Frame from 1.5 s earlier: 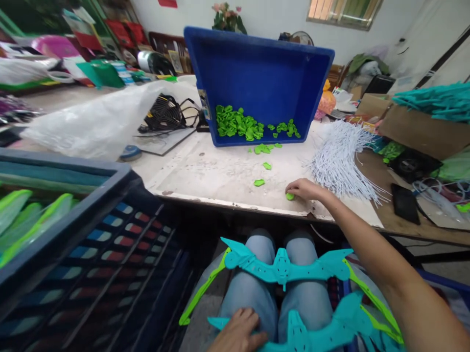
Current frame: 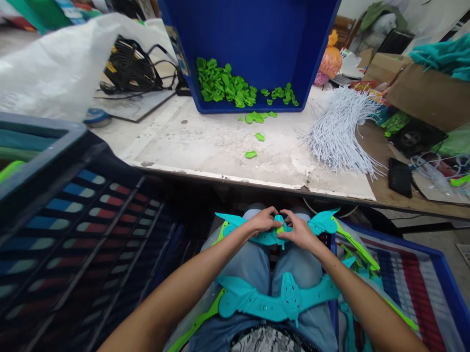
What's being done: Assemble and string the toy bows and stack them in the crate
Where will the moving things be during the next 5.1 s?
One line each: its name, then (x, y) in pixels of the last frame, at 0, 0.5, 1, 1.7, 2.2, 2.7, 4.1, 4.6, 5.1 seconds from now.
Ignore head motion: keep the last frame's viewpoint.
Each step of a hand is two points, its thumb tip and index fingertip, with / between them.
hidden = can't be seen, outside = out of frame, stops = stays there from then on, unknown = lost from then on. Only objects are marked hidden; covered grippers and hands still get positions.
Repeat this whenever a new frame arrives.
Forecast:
teal and green toy bow: (289, 298) (289, 298) (286, 288) (284, 283) (282, 290) (282, 284) (281, 289) stops
small green plastic cap: (259, 137) (258, 138) (291, 165) (293, 206) (281, 288) stops
small green plastic cap: (251, 154) (251, 154) (251, 154) (251, 154) (251, 154) (251, 154) (281, 169) (281, 237) (279, 240)
left hand: (282, 224)/(278, 218) (276, 249)/(279, 239) (285, 301)/(278, 263) (282, 279)/(282, 276) (287, 279)/(282, 278) (286, 282)/(283, 272) (280, 231)/(278, 223) (284, 227)/(280, 229) (285, 235)/(279, 227)
right hand: (277, 235)/(278, 213) (261, 143)/(260, 139) (290, 165)/(289, 167) (294, 214)/(287, 205) (284, 293)/(275, 285) (280, 291)/(281, 263) (279, 171)/(277, 167) (284, 245)/(279, 239) (278, 240)/(283, 219)

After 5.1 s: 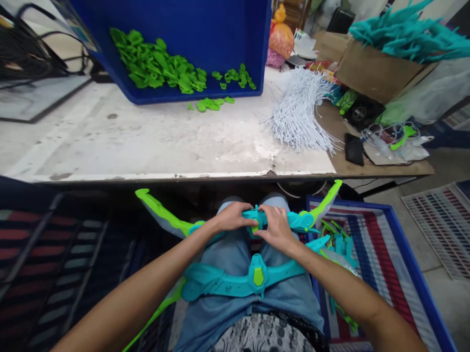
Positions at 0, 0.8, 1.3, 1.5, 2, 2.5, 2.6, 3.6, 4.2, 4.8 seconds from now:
teal and green toy bow: (258, 278) (258, 278) (258, 276) (258, 275) (263, 264) (258, 268) (260, 268) (261, 264) (254, 272) (254, 268)
small green plastic cap: (258, 277) (258, 277) (258, 271) (258, 269) hidden hidden hidden hidden (254, 271) (254, 267)
small green plastic cap: hidden hidden (215, 100) (248, 141) (264, 148) (265, 262) (261, 268) (263, 269) hidden hidden
left hand: (259, 224)/(253, 217) (250, 241)/(263, 223) unknown
right hand: (254, 230)/(255, 209) (241, 136)/(236, 133) (227, 118)/(220, 110) (248, 140)/(246, 137) (264, 152)/(261, 151) (268, 266)/(259, 256) (265, 276)/(258, 267) (262, 268)/(263, 244) (297, 211)/(290, 211) (314, 152)/(307, 145)

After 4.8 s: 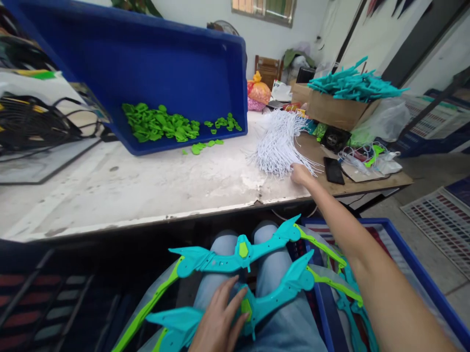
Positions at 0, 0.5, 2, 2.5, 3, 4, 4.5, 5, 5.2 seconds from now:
teal and green toy bow: (246, 310) (247, 314) (254, 315) (245, 314) (261, 304) (242, 341) stops
small green plastic cap: (246, 309) (246, 310) (240, 328) stops
white bowstring: hidden (337, 234) (335, 327) (350, 318) (366, 307) stops
white bowstring: hidden hidden hidden hidden (311, 163) (330, 219) (327, 216) (251, 278) (255, 300)
left hand: (242, 311)/(248, 289) (305, 314)/(309, 297) outside unknown
right hand: (297, 177)/(290, 172) (363, 291)/(364, 295) (366, 315)/(377, 294) (345, 229)/(338, 228) (313, 166)/(314, 165) (350, 272)/(345, 272) (339, 276)/(335, 266) (340, 274)/(344, 252) (319, 259)/(319, 244)

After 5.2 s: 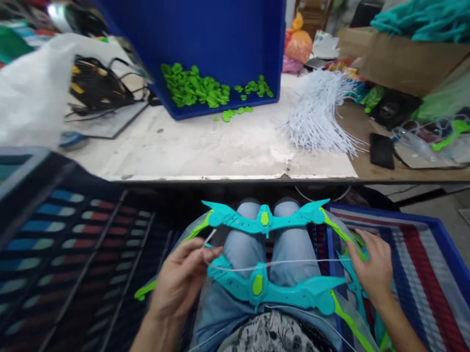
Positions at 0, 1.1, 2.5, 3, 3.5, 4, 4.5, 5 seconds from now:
teal and green toy bow: (264, 221) (256, 219) (277, 220) (251, 236) (261, 234) (266, 233) (244, 246) (229, 260)
white bowstring: (275, 262) (150, 304) hidden (170, 324) (211, 320) (132, 285) (98, 308) (89, 312)
left hand: (205, 246)/(202, 243) (156, 245)/(170, 246) unknown
right hand: (343, 242)/(346, 228) (251, 225)/(241, 214) (234, 224)/(230, 212) (177, 244)/(172, 242) (192, 238)/(193, 245) (177, 278)/(175, 284) (168, 263)/(156, 268) (166, 268)/(164, 270)

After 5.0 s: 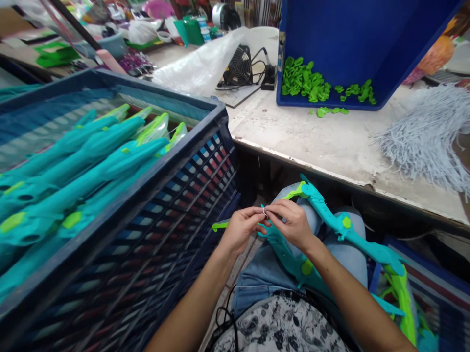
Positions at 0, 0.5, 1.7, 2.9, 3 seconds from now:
teal and green toy bow: (345, 228) (344, 231) (332, 149) (308, 141) (308, 141)
teal and green toy bow: (306, 270) (306, 270) (307, 270) (304, 254) (309, 259)
white bowstring: (333, 312) (333, 312) (333, 312) (279, 281) (275, 275)
white bowstring: (264, 210) (268, 215) (309, 190) (294, 186) (294, 186)
left hand: (269, 215)/(269, 214) (274, 216)/(272, 219) (254, 224)/(255, 219) (254, 257)/(258, 257) (236, 240)/(239, 244)
right hand: (268, 212)/(263, 212) (274, 214)/(271, 220) (330, 156)/(326, 141) (261, 228)/(255, 213) (262, 231)/(257, 214)

